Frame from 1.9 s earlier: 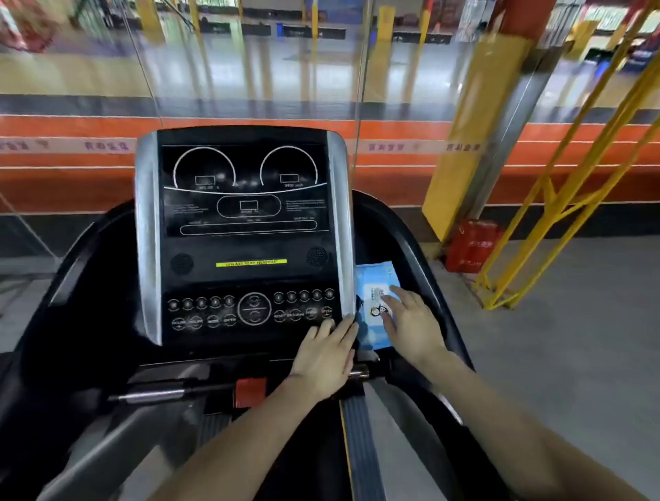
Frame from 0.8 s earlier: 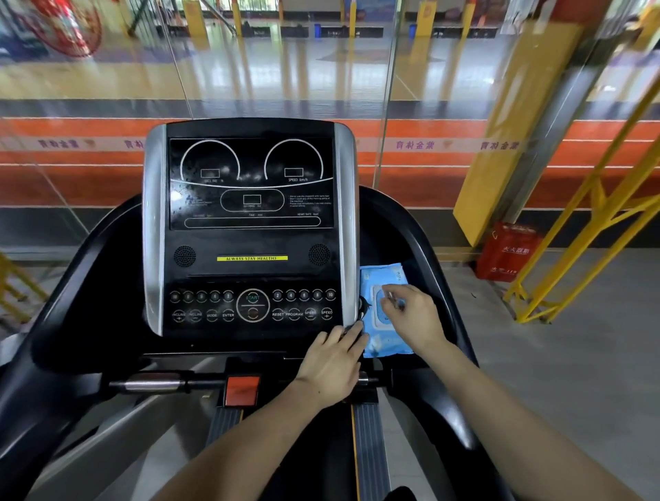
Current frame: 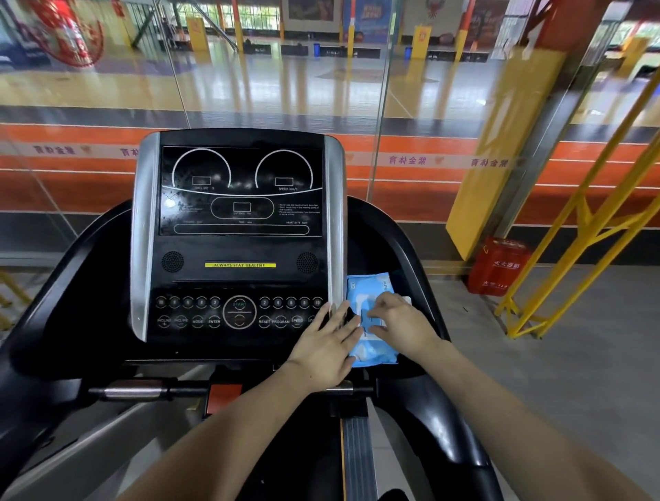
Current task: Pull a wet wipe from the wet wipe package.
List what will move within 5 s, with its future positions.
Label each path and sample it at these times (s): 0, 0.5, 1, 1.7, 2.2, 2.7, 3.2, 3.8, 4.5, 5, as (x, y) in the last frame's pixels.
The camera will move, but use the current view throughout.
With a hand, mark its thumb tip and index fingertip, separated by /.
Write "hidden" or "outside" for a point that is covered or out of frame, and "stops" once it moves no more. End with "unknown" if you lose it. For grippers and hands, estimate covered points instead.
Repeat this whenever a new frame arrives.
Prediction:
white wet wipe: hidden hidden hidden hidden hidden hidden hidden hidden (404, 317) (403, 347)
left hand: (354, 356)/(357, 326) (352, 355)/(358, 324) (350, 357)/(359, 323) (350, 355)/(359, 323) (350, 354)/(360, 323) (348, 353)/(358, 323) (348, 355)/(358, 323) (346, 353)/(358, 323) (347, 335)/(359, 317) (357, 353)/(373, 315)
right hand: (371, 326)/(370, 314) (389, 330)/(381, 326) (391, 308)/(375, 309) (379, 302)/(373, 300) (380, 317)/(386, 322) (386, 320)/(384, 314) (375, 323)/(371, 318) (383, 317)/(379, 317) (413, 281)/(410, 287) (413, 321)/(411, 307)

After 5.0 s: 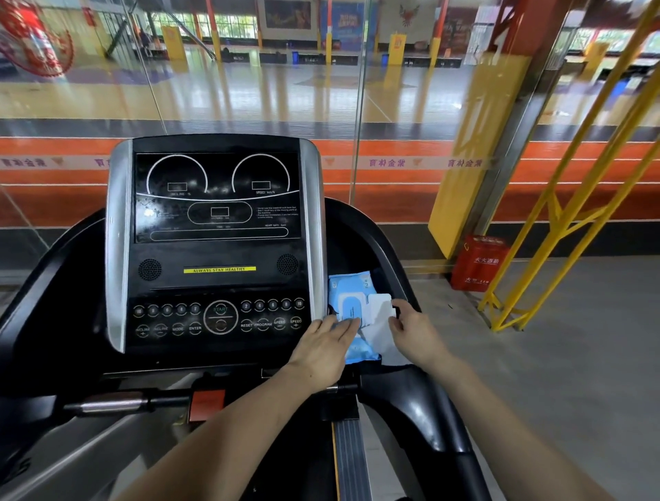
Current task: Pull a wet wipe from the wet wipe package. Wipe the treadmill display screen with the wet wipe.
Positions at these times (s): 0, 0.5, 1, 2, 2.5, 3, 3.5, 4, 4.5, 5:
blue wet wipe package with white flip lid: (352, 313) (353, 314) (354, 316) (349, 313) (299, 264) stops
white wet wipe: (385, 342) (392, 347) (399, 342) (359, 351) (286, 281) (219, 201) (160, 144) (167, 165) (181, 163) (199, 158)
left hand: (340, 350)/(354, 312) (339, 355)/(351, 321) (335, 356)/(351, 322) (313, 349)/(320, 329) (252, 296)/(253, 276) (173, 237)/(181, 215) (133, 220)/(137, 196) (111, 211)/(119, 181) (121, 209)/(124, 184) (128, 211)/(123, 184)
right hand: (393, 317)/(391, 303) (398, 321)/(393, 314) (404, 313)/(397, 312) (352, 325)/(342, 306) (284, 270)/(278, 263) (228, 194)/(226, 186) (174, 157)/(167, 143) (180, 190)/(154, 168) (171, 184)/(177, 158) (189, 183)/(196, 157)

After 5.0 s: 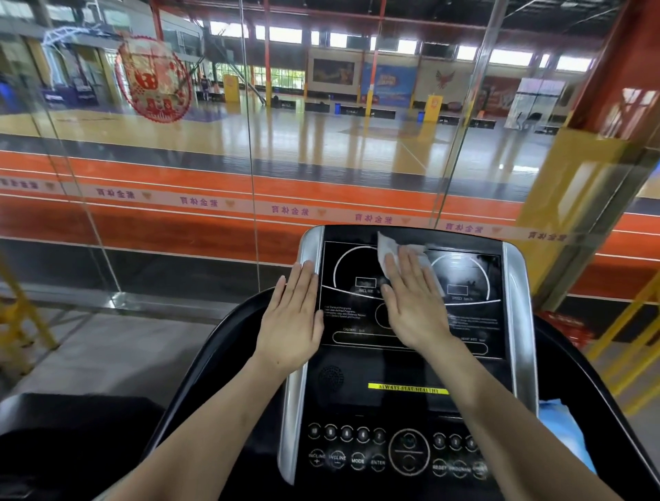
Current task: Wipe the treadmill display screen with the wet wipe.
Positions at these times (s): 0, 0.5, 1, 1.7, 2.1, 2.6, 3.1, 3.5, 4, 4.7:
white wet wipe: (400, 256) (438, 267) (475, 269) (486, 267) (476, 260) (449, 284) (419, 287) (424, 288) (387, 288) (371, 288)
left hand: (318, 308)/(310, 275) (321, 308)/(312, 275) (358, 306)/(352, 274) (393, 309)/(389, 280) (397, 310)/(393, 282) (383, 318)/(380, 288) (371, 320)/(369, 289) (360, 322)/(359, 290) (331, 326)/(328, 294) (314, 325)/(314, 291)
right hand: (387, 283)/(392, 253) (416, 285)/(424, 259) (451, 284)/(464, 260) (457, 290)/(480, 263) (452, 287)/(466, 256) (422, 308)/(438, 278) (398, 319)/(410, 284) (401, 315)/(417, 282) (373, 323)/(382, 287) (359, 323)/(363, 288)

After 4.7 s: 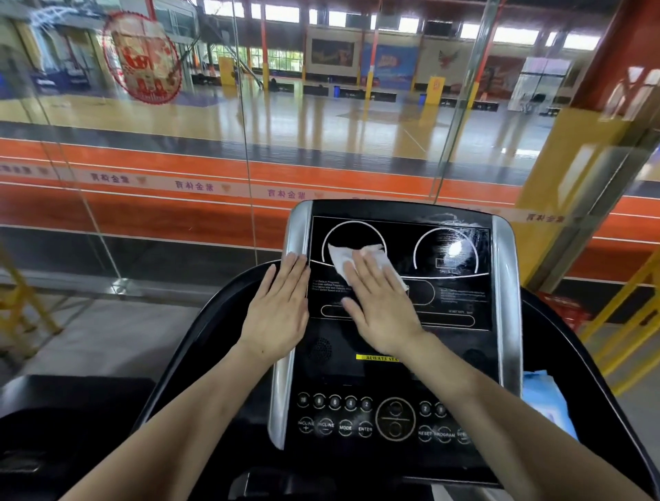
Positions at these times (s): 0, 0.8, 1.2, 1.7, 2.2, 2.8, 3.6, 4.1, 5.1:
white wet wipe: (360, 261) (342, 262) (328, 239) (333, 236) (329, 259) (334, 306) (406, 308) (420, 307) (469, 304)
left hand: (303, 298)/(303, 265) (291, 300)/(299, 268) (288, 302)/(295, 269) (285, 303)/(293, 270) (288, 307)/(293, 275) (293, 314)/(295, 284) (315, 324)/(317, 290) (352, 325)/(352, 291) (404, 315)/(403, 280)
right hand: (347, 296)/(352, 262) (330, 299)/(334, 265) (315, 272)/(319, 241) (321, 269)/(320, 239) (318, 295)/(317, 265) (317, 344)/(322, 307) (378, 333)/(394, 302) (389, 334)/(409, 301) (437, 339)/(464, 306)

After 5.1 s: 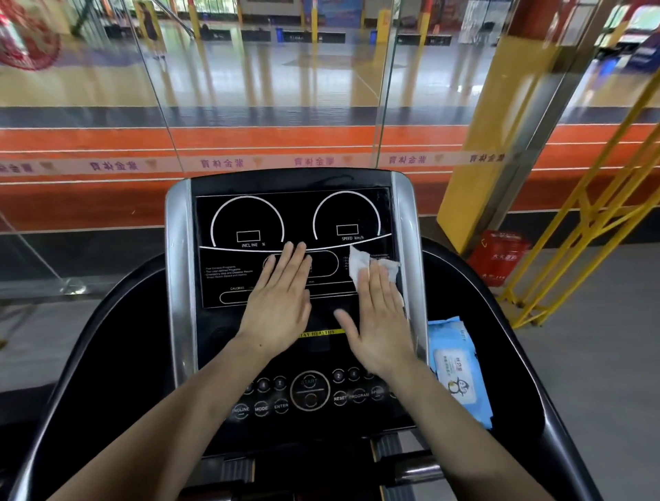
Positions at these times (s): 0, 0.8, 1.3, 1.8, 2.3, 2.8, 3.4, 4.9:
white wet wipe: (371, 269) (336, 199) (345, 200) (338, 237) (355, 273) (358, 262) (374, 196) (368, 228)
left hand: (305, 290)/(303, 254) (288, 277)/(286, 240) (279, 271)/(276, 234) (292, 272)/(291, 237) (355, 267)/(346, 244) (351, 253)/(353, 248) (331, 263)/(339, 253) (309, 315)/(320, 290)
right hand: (340, 309)/(368, 271) (311, 231)/(327, 199) (314, 227)/(338, 197) (352, 253)/(341, 238) (361, 254)/(359, 244) (369, 254)/(374, 240) (387, 205)/(377, 201) (384, 233)/(366, 225)

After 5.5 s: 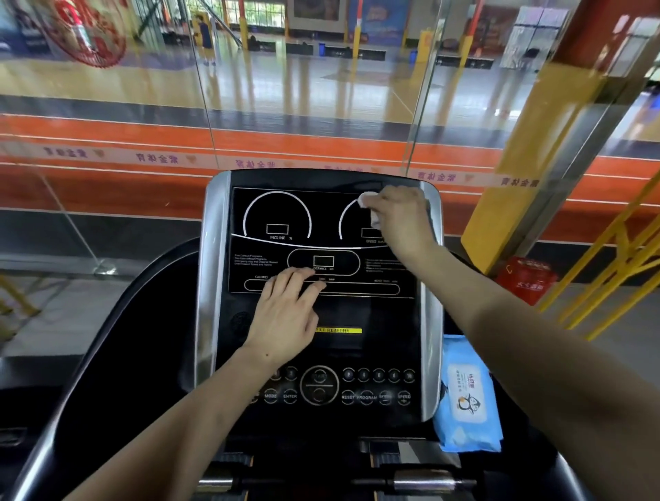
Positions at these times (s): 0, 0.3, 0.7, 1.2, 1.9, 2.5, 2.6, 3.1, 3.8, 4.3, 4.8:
white wet wipe: (369, 205) (344, 289) (329, 273) (317, 267) (307, 249) (298, 200) (290, 227) (274, 226) (246, 269) (242, 233) (241, 273)
left hand: (305, 311)/(317, 286) (293, 315)/(306, 289) (280, 304)/(291, 279) (255, 303)/(264, 279) (240, 298)/(245, 271) (223, 293)/(229, 261) (220, 292)/(229, 261) (221, 295)/(226, 256) (201, 290)/(207, 251) stops
right hand: (386, 226)/(367, 211) (361, 297)/(340, 289) (342, 274)/(328, 267) (334, 270)/(317, 265) (323, 255)/(305, 250) (313, 213)/(296, 198) (306, 240)/(286, 228) (292, 250)/(272, 229) (264, 275)/(241, 266) (261, 242)/(242, 232) (257, 287)/(237, 271)

